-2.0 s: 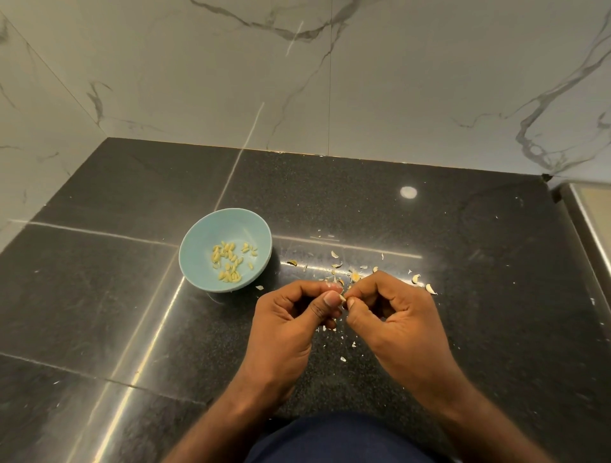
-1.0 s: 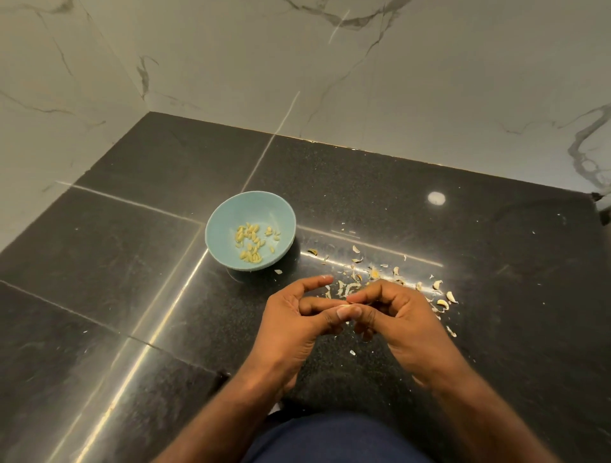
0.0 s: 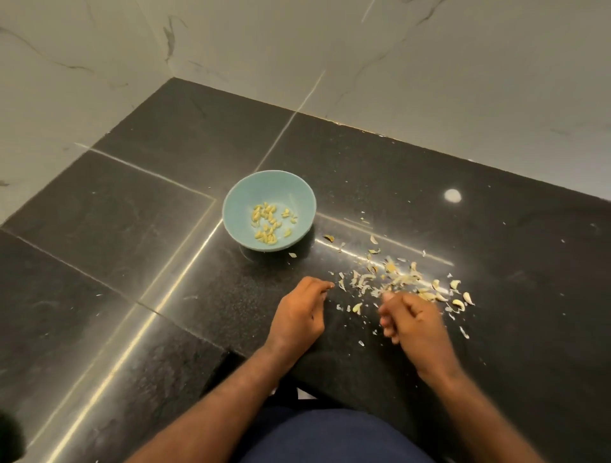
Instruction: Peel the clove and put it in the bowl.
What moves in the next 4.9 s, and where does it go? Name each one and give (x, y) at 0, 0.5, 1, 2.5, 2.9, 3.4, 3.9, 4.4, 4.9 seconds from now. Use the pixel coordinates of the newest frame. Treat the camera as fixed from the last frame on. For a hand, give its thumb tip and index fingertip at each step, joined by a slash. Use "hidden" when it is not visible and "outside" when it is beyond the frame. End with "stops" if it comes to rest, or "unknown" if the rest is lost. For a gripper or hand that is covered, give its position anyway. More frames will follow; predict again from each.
small pale garlic clove: (357, 308) (357, 308) (361, 304) (389, 272) (378, 272) (386, 277) (397, 271) (384, 270) (391, 274)
left hand: (325, 292)/(328, 285) (328, 298)/(329, 295) (333, 289)/(326, 302) (366, 280)/(385, 266) (374, 278)/(397, 276) (374, 278)/(395, 280) (368, 277)/(389, 273) stops
right hand: (389, 293)/(381, 312) (365, 320)/(362, 306) (364, 301)/(366, 309) (394, 268)/(390, 277) (382, 271)/(382, 269) (394, 270)/(390, 275) (402, 264)/(395, 270) (391, 266)/(387, 271) (398, 265)/(394, 270)

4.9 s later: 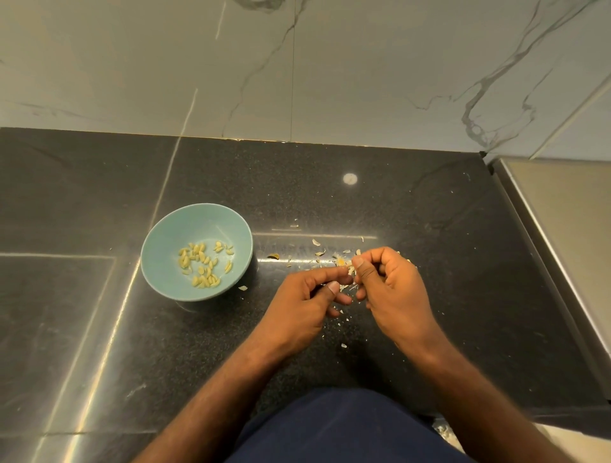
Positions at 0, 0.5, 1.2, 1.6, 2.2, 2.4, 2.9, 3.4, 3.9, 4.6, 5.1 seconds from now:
small pale garlic clove: (351, 270) (341, 268) (337, 262) (341, 272) (326, 266) (324, 263) (323, 263) (320, 261) (326, 265) (343, 270) (348, 273)
left hand: (334, 284)/(350, 267) (335, 280)/(355, 269) (332, 264)/(342, 265) (340, 275)/(350, 273) (326, 266)/(328, 271) (322, 264)/(327, 269) (322, 262)/(328, 268) (318, 261)/(324, 269) (324, 264)/(329, 269) (341, 270)/(345, 268) (342, 271)/(342, 276)
right hand: (354, 259)/(351, 265) (349, 264)/(347, 268) (344, 262)/(338, 269) (345, 263)/(343, 276) (362, 256)/(359, 265) (351, 287)/(350, 233) (342, 281)/(344, 239) (354, 279)/(359, 252) (351, 279)/(342, 250) (343, 271)/(340, 272) (349, 275)/(353, 284)

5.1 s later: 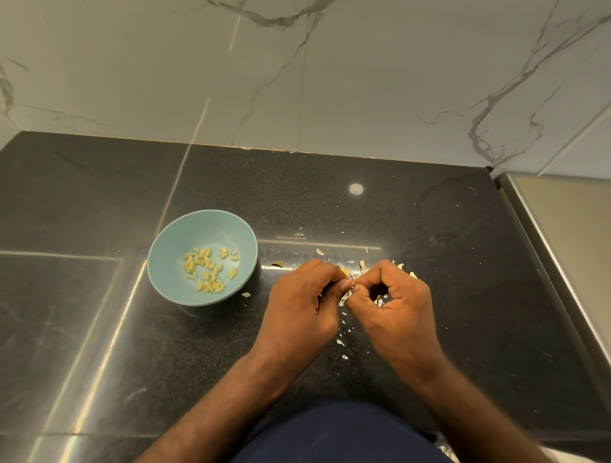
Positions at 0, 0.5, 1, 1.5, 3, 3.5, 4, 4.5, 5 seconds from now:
small pale garlic clove: (351, 284) (350, 283) (343, 278) (328, 268) (344, 276) (337, 280) (336, 279) (342, 277) (334, 284)
left hand: (345, 282)/(345, 286) (344, 282)/(348, 289) (337, 272)/(343, 277) (323, 265)/(339, 276) (337, 278)/(344, 279) (337, 279)/(341, 284) (321, 275)/(329, 281) (336, 280)/(340, 268) (330, 279)/(329, 284)
right hand: (352, 285)/(356, 295) (349, 288)/(354, 294) (341, 282)/(345, 293) (351, 284)/(351, 269) (349, 278)/(344, 274) (341, 280)/(335, 279) (343, 277)/(335, 280) (349, 276)/(339, 279) (341, 285)/(335, 283)

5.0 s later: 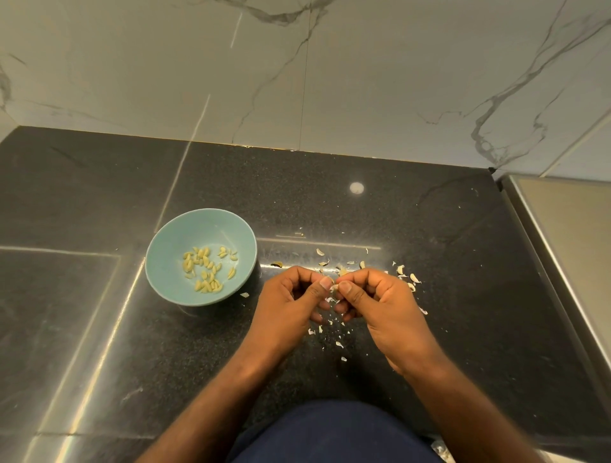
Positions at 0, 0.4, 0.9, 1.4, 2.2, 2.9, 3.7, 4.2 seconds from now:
left hand: (329, 281)/(329, 286) (322, 290)/(331, 281) (324, 314)/(351, 284) (339, 309)/(350, 273) (330, 282)/(339, 282) (335, 291)/(341, 284) (325, 285)/(333, 277) (334, 291)/(328, 310)
right hand: (341, 287)/(335, 284) (338, 291)/(332, 288) (339, 289)/(334, 287) (346, 280)/(340, 277) (337, 288)/(333, 285) (336, 290)/(340, 298) (336, 288)/(331, 286) (335, 287)/(334, 310)

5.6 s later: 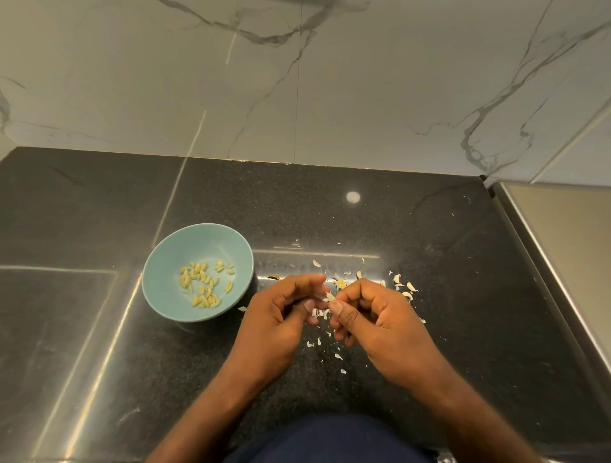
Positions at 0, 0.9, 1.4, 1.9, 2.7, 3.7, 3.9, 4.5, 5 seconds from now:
small pale garlic clove: (330, 298) (335, 303) (320, 306) (331, 298) (322, 299) (329, 301) (325, 301) (319, 294) (327, 300)
left hand: (314, 302)/(327, 281) (334, 310)/(329, 312) (315, 289)/(317, 320) (328, 296)/(324, 305) (315, 289)/(323, 309) (324, 301)/(331, 298) (320, 297)/(328, 301) (318, 293)/(323, 303) (324, 298)/(328, 304)
right hand: (334, 308)/(332, 312) (335, 301)/(343, 330) (327, 306)/(321, 309) (333, 295)/(326, 309) (325, 305)/(324, 303) (332, 305)/(330, 305) (333, 306)/(336, 308) (341, 294)/(352, 304) (330, 305)/(326, 309)

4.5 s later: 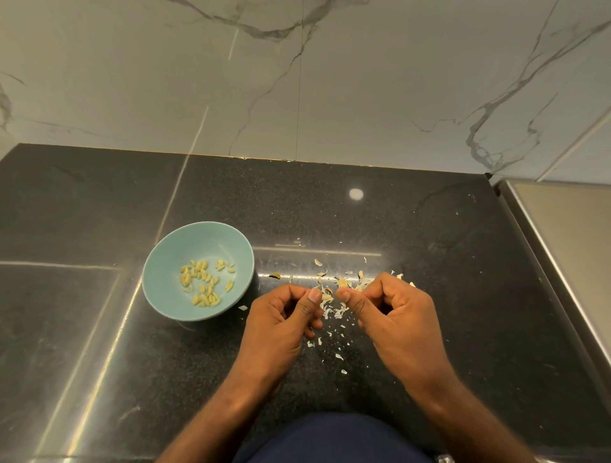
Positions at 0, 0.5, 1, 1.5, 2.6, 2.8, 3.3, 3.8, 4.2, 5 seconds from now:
small pale garlic clove: (319, 295) (328, 301) (335, 306) (311, 292) (313, 303) (318, 296) hidden hidden hidden hidden
left hand: (318, 294)/(324, 304) (324, 299)/(328, 305) (322, 304)/(331, 299) (310, 288)/(316, 295) (307, 298)/(314, 316) (287, 294)/(301, 318) (289, 315)/(290, 330) (290, 312)/(293, 286) (340, 318)/(335, 302) (325, 306)/(316, 332)
right hand: (341, 295)/(353, 305) (330, 306)/(326, 310) (335, 304)/(333, 317) (338, 301)/(341, 261) (319, 303)/(315, 308) (320, 297)/(315, 300) (228, 255)/(222, 246) (322, 284)/(314, 284) (396, 320)/(388, 323) (375, 310)/(371, 309)

